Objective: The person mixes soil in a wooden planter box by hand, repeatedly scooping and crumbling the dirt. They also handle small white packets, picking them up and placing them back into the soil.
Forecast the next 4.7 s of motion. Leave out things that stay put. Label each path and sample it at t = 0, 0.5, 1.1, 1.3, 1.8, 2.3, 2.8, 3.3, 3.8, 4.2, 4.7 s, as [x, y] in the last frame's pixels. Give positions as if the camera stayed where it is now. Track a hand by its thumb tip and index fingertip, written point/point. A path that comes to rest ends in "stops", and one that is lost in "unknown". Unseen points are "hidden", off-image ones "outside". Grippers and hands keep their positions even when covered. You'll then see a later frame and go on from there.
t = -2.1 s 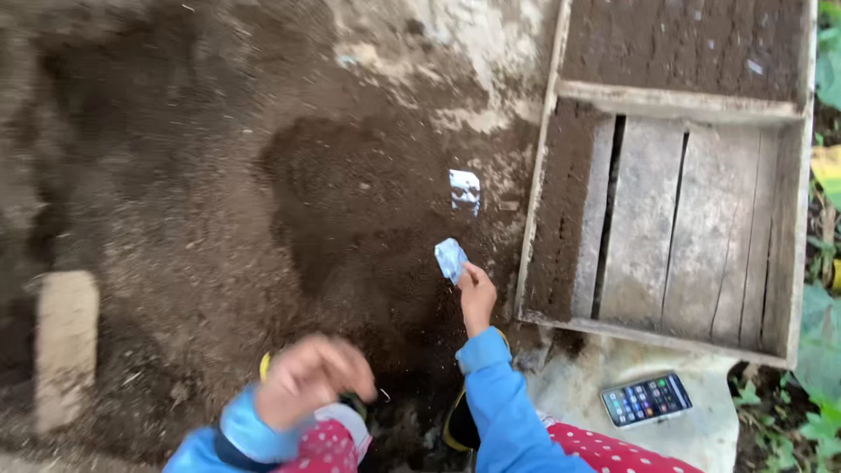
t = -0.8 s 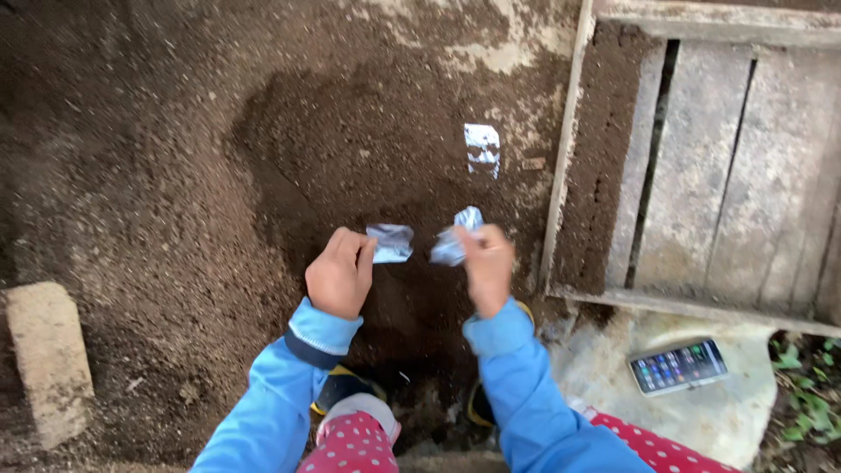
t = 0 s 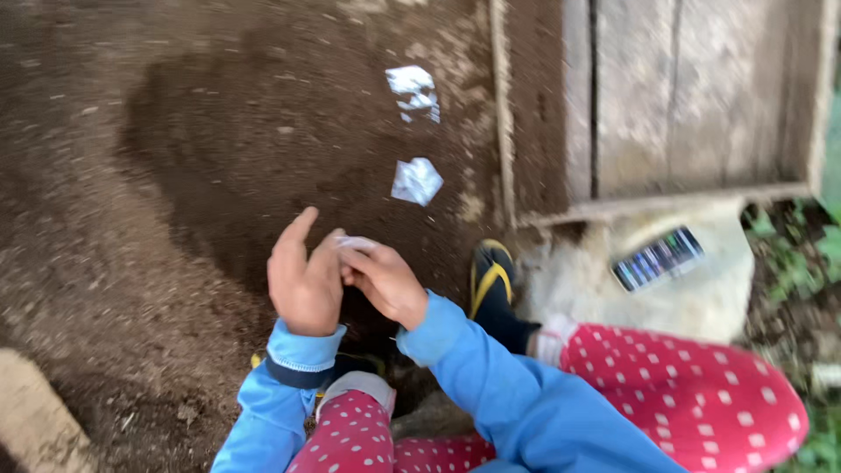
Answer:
small clear plastic bag: [352, 246] [240, 259] hidden hidden hidden hidden [211, 246] [254, 233] [257, 231] [254, 234] [384, 243]
left hand: [333, 236]/[335, 231] [246, 280]/[236, 261] [255, 255]/[243, 252] [240, 260]/[233, 259] [209, 279]/[204, 269] [196, 262]/[171, 231] [226, 257]/[212, 233] [270, 259]/[266, 249] [274, 258]/[264, 250] [249, 244]/[223, 241] [327, 238]/[328, 215]
right hand: [339, 251]/[334, 249] [358, 262]/[379, 234] [296, 186]/[276, 165] [165, 50]/[168, 53] [60, 72]/[39, 74] [149, 237]/[140, 223] [261, 261]/[228, 245] [324, 213]/[313, 217] [304, 215]/[303, 217] [261, 231]/[254, 213] [373, 252]/[367, 198]

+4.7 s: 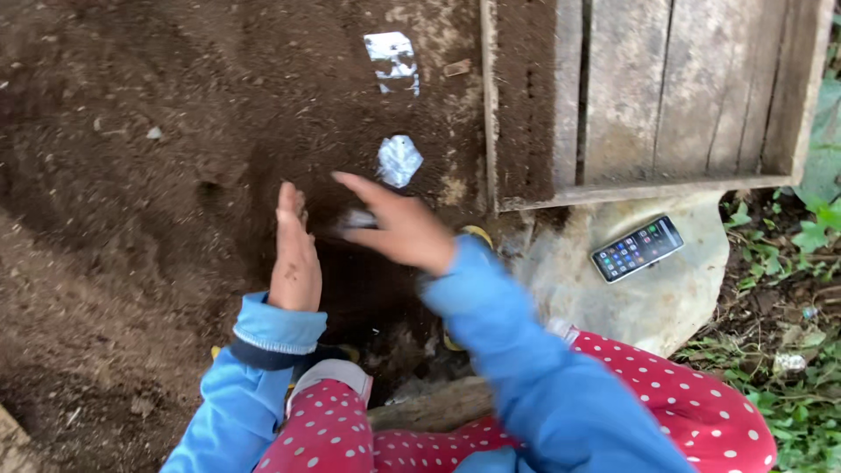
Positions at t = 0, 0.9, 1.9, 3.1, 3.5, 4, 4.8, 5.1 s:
small clear plastic bag: hidden hidden [298, 219] hidden hidden [163, 219] [204, 194] [198, 201]
left hand: [285, 215]/[290, 188] [290, 238]/[315, 230] [273, 213]/[275, 216] [238, 235]/[226, 249] [189, 233]/[178, 226] [173, 252]/[175, 243] [216, 237]/[206, 218] [202, 249]/[191, 228]
right hand: [339, 231]/[333, 169] [545, 187]/[564, 172] [340, 185]/[341, 165] [210, 129]/[204, 130] [154, 128]/[135, 120] [159, 137]/[164, 138] [252, 186]/[237, 187] [198, 191]/[186, 173]

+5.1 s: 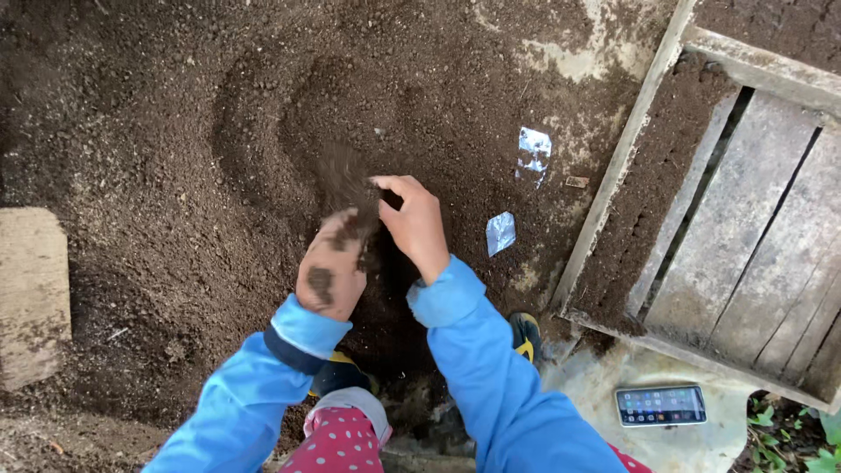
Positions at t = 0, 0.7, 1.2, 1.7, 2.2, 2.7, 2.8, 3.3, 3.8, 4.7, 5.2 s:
small clear plastic bag: [372, 204] [526, 296] [637, 314] hidden hidden hidden hidden hidden hidden hidden hidden
small clear plastic bag: hidden hidden hidden [511, 223] [459, 251] [438, 236] [421, 243] [371, 221] hidden hidden hidden
left hand: [350, 243]/[353, 222] [483, 251]/[470, 227] [483, 260]/[488, 259] [484, 293]/[494, 286] [450, 243]/[439, 268] [420, 223]/[423, 223] [426, 220]/[427, 215] [378, 241]/[368, 230] [375, 225]/[364, 219] [328, 224]/[323, 210] [371, 229]/[362, 199]
right hand: [379, 197]/[375, 178] [533, 304]/[557, 252] [635, 322]/[637, 302] [509, 219]/[514, 219] [461, 254]/[484, 240] [483, 223]/[484, 207] [411, 233]/[411, 221] [426, 246]/[453, 232] [417, 138]/[409, 130] [305, 72]/[293, 54] [388, 198]/[366, 191]

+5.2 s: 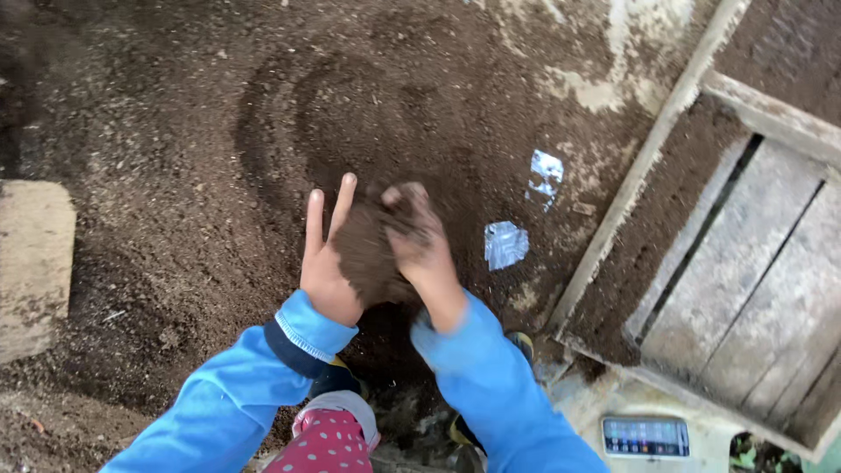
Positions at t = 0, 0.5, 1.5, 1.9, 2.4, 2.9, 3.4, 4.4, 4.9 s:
small clear plastic bag: hidden hidden [405, 266] [507, 309] [631, 338] hidden hidden hidden hidden
small clear plastic bag: hidden hidden hidden hidden hidden [507, 258] [442, 284] hidden hidden
left hand: [388, 244]/[381, 214] [362, 262]/[378, 223] [390, 219]/[415, 223] [480, 268]/[472, 237] [497, 283]/[487, 259] [477, 294]/[485, 273] [442, 276]/[439, 284] [380, 251]/[377, 242] [367, 240]/[363, 239]
right hand: [405, 213]/[382, 204] [413, 241]/[413, 223] [416, 272]/[411, 248] [514, 318]/[526, 278] [633, 344]/[632, 324] [503, 235]/[510, 229] [478, 264]/[460, 256] [454, 173]/[453, 163] [422, 87]/[406, 85]

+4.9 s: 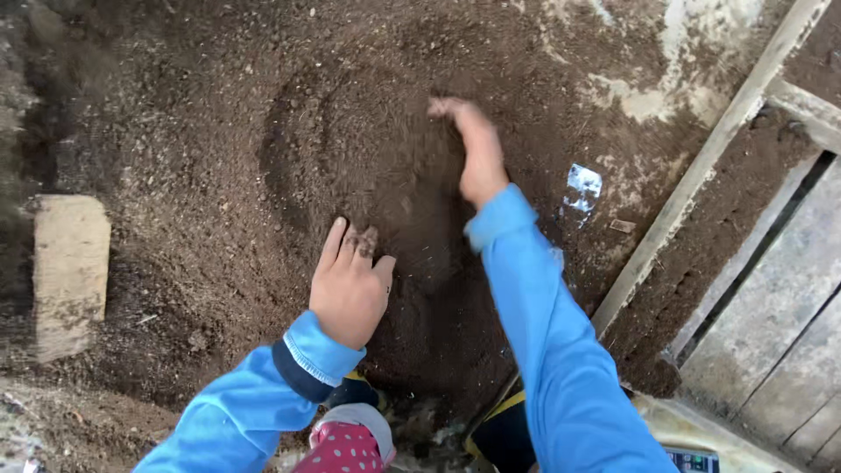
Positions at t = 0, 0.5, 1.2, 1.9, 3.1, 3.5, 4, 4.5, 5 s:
small clear plastic bag: hidden hidden hidden [388, 265] [669, 360] hidden hidden hidden hidden
small clear plastic bag: hidden hidden hidden hidden hidden [541, 280] [478, 311] [448, 283] [453, 296]
stack of clear plastic bags: [557, 259] [557, 259] [557, 259] [557, 259] [557, 259] [535, 279] [523, 258] stops
left hand: [386, 269]/[382, 267] [368, 280]/[362, 259] [388, 290]/[394, 263] [376, 266]/[360, 241] [519, 321]/[520, 309] [504, 345]/[517, 342] [473, 290]/[455, 300] [433, 264]/[433, 269] [445, 284]/[449, 279]
right hand: [449, 113]/[433, 108] [350, 179]/[365, 165] [397, 254]/[399, 221] [400, 259]/[396, 232] [668, 367]/[673, 345] [558, 282]/[561, 267] [487, 293]/[509, 297] [469, 292]/[466, 270] [455, 278]/[446, 286]

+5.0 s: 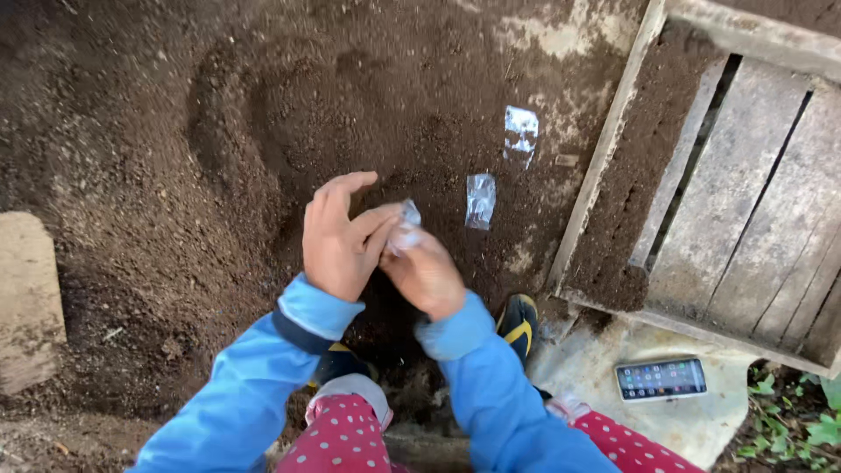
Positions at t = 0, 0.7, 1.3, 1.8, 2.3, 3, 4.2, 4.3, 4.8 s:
small clear plastic bag: [405, 227] hidden hidden hidden hidden [328, 192] [636, 271] [640, 273] hidden
left hand: [391, 211]/[393, 205] [343, 230]/[341, 219] [331, 221]/[320, 231] [295, 207]/[290, 179] [315, 221]/[317, 195] [322, 225]/[314, 181] [448, 238]/[457, 228] [438, 239]/[455, 225] [463, 245]/[454, 203]
right hand: [407, 216]/[399, 223] [396, 175]/[410, 177] [372, 53]/[351, 71] [286, 114]/[272, 99] [345, 183]/[338, 168] [333, 188]/[336, 172] [638, 280]/[637, 261] [639, 285]/[646, 257] [475, 192]/[477, 191]

